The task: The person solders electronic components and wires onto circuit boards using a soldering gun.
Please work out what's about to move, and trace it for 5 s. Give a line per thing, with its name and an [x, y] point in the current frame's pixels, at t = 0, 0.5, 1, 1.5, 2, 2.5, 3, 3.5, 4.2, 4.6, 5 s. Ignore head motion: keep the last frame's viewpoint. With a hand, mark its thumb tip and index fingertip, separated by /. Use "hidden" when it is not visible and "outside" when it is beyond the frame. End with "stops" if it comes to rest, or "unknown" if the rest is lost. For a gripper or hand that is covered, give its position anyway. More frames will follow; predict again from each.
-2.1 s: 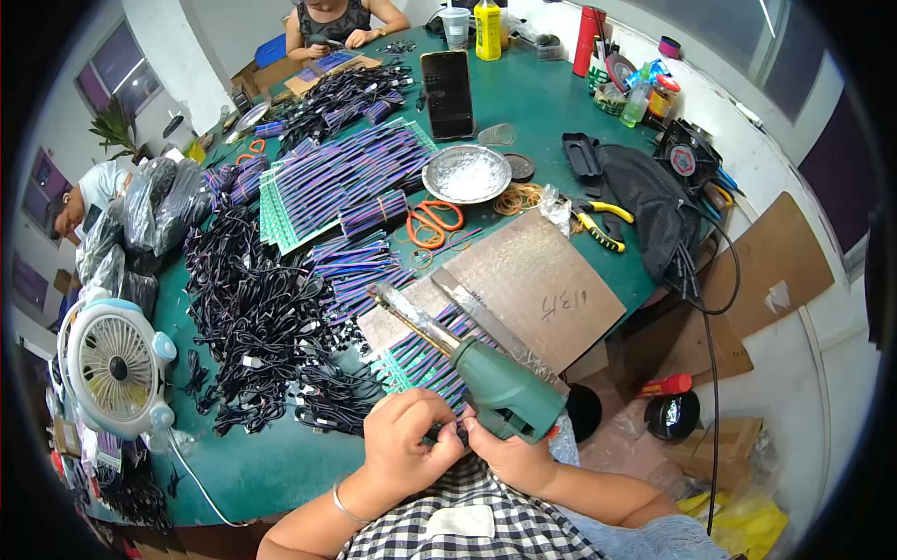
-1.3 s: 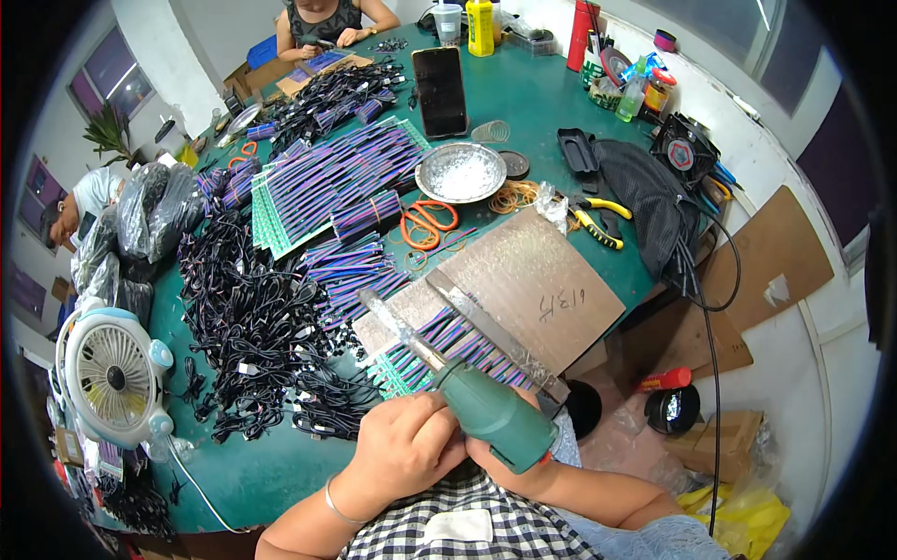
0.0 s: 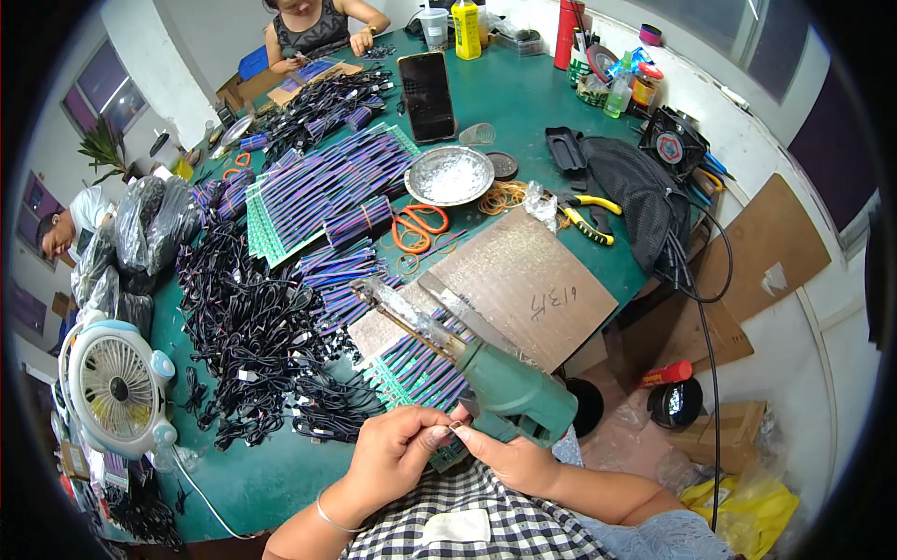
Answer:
green soldering gun: [505, 382] [537, 363] [594, 460] [586, 461] [575, 461] [568, 468] [582, 463] [584, 443] stops
coiled black USB cable: [443, 433] [380, 431] [400, 443] [411, 457] [408, 463] [404, 467] [403, 467] [404, 466] [403, 466] [406, 466] [398, 451]
left hand: [446, 429]/[450, 425] [368, 438]/[379, 423] [413, 439]/[409, 437] [407, 452]/[414, 433] [403, 449]/[414, 432] [400, 452]/[419, 438] [401, 451]/[418, 438] [401, 451]/[418, 436] [403, 452]/[414, 439] [401, 458]/[410, 444] [407, 446]/[405, 445]
right hand: [459, 430]/[454, 414] [483, 431]/[494, 390] [566, 489]/[561, 475] [562, 492]/[562, 468] [554, 493]/[556, 468] [552, 496]/[555, 469] [552, 489]/[552, 471] [561, 473]/[559, 456] stops

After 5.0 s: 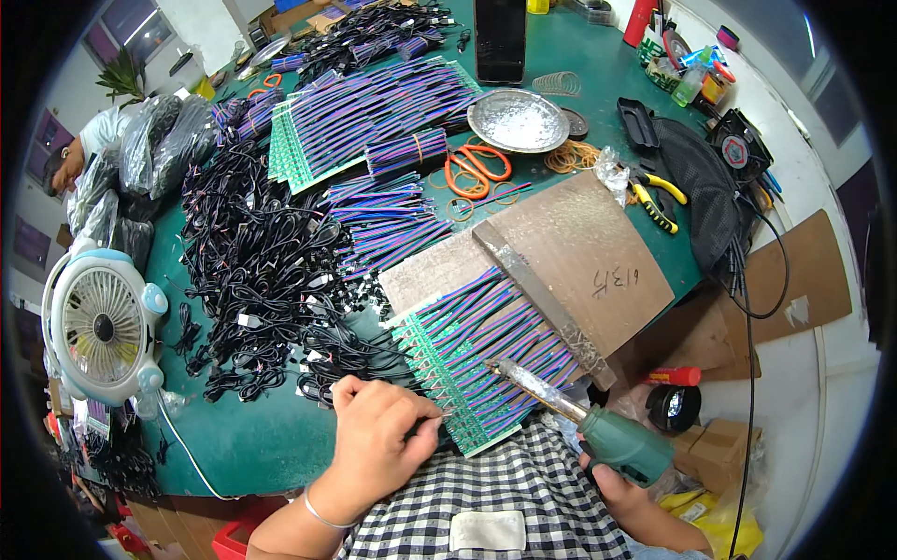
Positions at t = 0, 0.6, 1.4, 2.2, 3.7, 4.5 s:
green soldering gun: [617, 438] [602, 469] [630, 449] [624, 457] [639, 431] [640, 415]
coiled black USB cable: [421, 427] [435, 420] [438, 422] hidden hidden hidden
left hand: [432, 421]/[431, 422] [442, 416]/[439, 413] [442, 414]/[439, 414] [434, 428]/[448, 418] [450, 433]/[456, 421] [212, 254]/[214, 229]
right hand: [590, 468]/[590, 449] [578, 491]/[580, 469] [589, 477]/[588, 464] [595, 481]/[592, 460] [586, 443]/[573, 417] [594, 428]/[580, 401]

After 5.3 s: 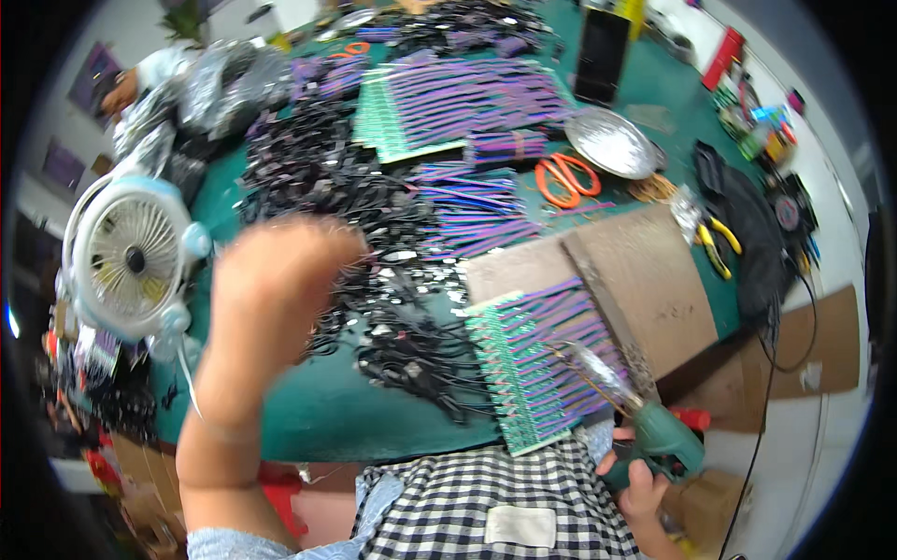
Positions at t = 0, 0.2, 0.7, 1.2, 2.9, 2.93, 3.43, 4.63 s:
green soldering gun: [660, 433] [657, 446] [652, 391] [545, 361] [677, 372] [678, 371] [664, 399] [624, 497]
coiled black USB cable: [336, 287] [462, 437] [474, 426] [481, 429] [429, 386] [429, 386] [429, 386] [446, 383]
left hand: [322, 264]/[340, 244] [463, 416]/[477, 407] [485, 414]/[491, 409] [483, 417]/[490, 415] unknown
right hand: [633, 464]/[635, 423] [631, 476]/[635, 437] [638, 432]/[601, 389] [507, 422]/[507, 409] [611, 423]/[635, 379] [611, 424]/[635, 380] [603, 440]/[616, 406] [596, 517]/[599, 496]

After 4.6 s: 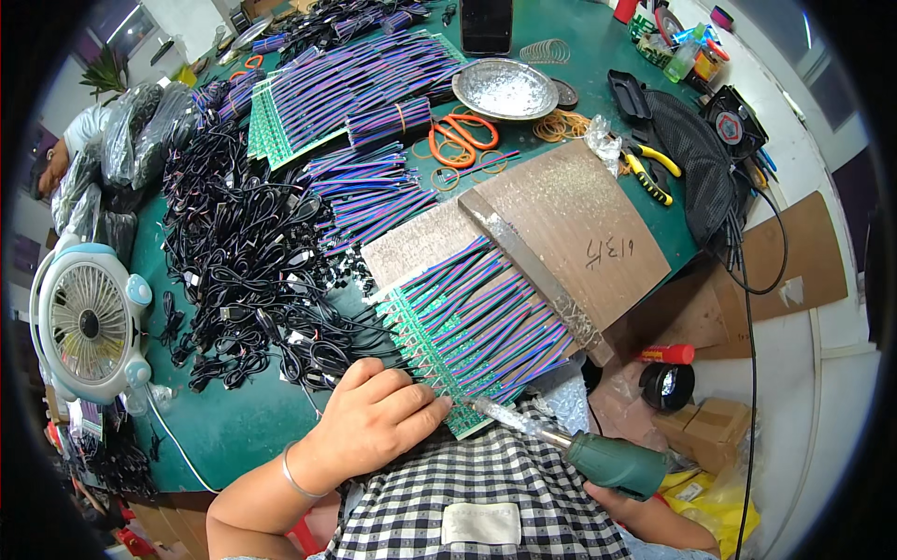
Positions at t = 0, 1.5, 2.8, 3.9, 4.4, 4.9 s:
green soldering gun: [605, 461] [610, 461] [645, 415] [618, 458] [599, 461] [602, 464]
coiled black USB cable: [385, 372] [386, 372] [362, 394] hidden hidden hidden
coiled black USB cable: [300, 365] [300, 365] [294, 374] [344, 395] stops
left hand: [424, 418]/[445, 402] [428, 423]/[443, 409] [311, 414]/[316, 402] [433, 436]/[449, 415] [434, 433]/[449, 415] unknown
right hand: [579, 485]/[579, 463] [582, 487]/[584, 464] [628, 429]/[621, 395] [584, 487]/[587, 464] [574, 487]/[576, 466] [577, 489]/[578, 466]

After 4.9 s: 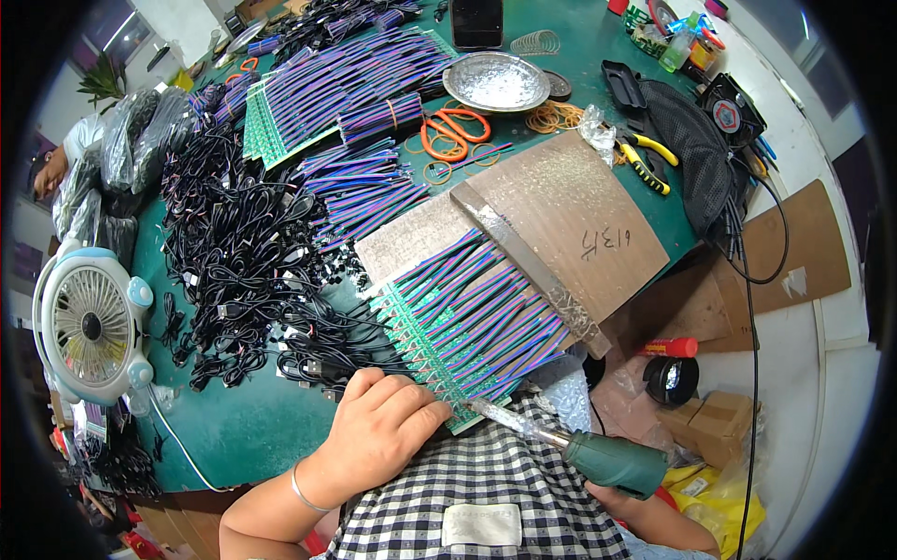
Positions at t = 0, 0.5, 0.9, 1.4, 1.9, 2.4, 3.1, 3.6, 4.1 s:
green soldering gun: [603, 459] [602, 459] [610, 455] [614, 451] [614, 457] [602, 462] [622, 444] [649, 394] [655, 403]
coiled black USB cable: [338, 388] [338, 385] [338, 384] [337, 384] [337, 384] [337, 388] [325, 386] [369, 410] [369, 410]
right hand: [577, 485]/[578, 461] [579, 483]/[580, 457] [584, 482]/[585, 456] [587, 479]/[589, 453] [585, 484]/[587, 461] [581, 489]/[582, 463] [586, 473]/[590, 448] [622, 424]/[611, 393] [625, 430]/[617, 397]

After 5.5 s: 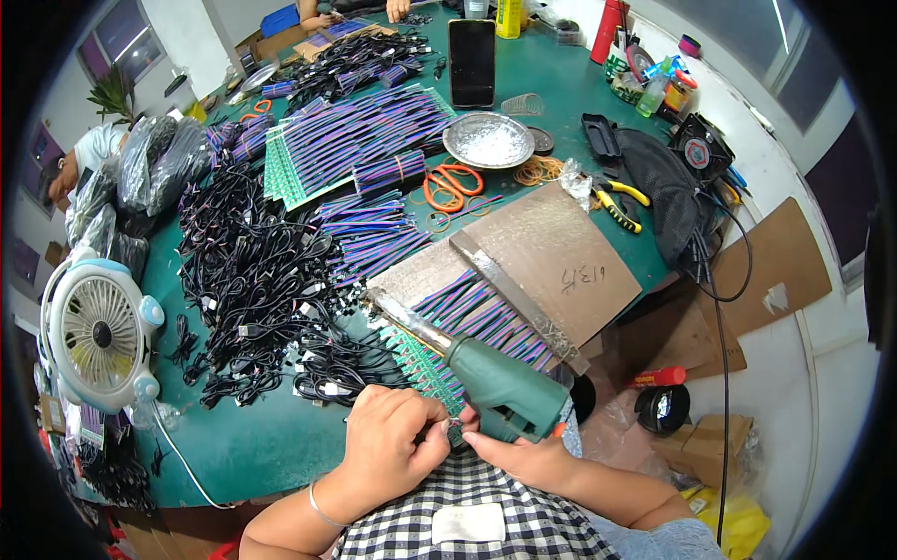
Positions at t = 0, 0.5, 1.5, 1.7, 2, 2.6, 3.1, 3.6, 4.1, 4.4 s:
green soldering gun: [496, 381] [500, 370] [603, 478] [600, 477] [594, 476] [608, 471] [619, 418] [536, 392] [573, 396] [626, 450]
coiled black USB cable: [439, 431] [355, 422] stops
left hand: [442, 427]/[437, 423] [446, 440]/[451, 424] [439, 454]/[452, 437] [437, 456]/[451, 438] [438, 455]/[451, 436] [440, 454]/[451, 435] [443, 439]/[449, 431] [450, 433]/[447, 429] [445, 449]/[453, 433] [443, 452]/[456, 439]
right hand: [463, 435]/[466, 409] [467, 426]/[466, 411] [576, 506]/[577, 483] [576, 504]/[575, 484] [572, 501]/[571, 481] [579, 497]/[580, 477] [586, 454]/[576, 409] [515, 448]/[497, 395] [552, 445]/[531, 388] [600, 486]/[580, 454]

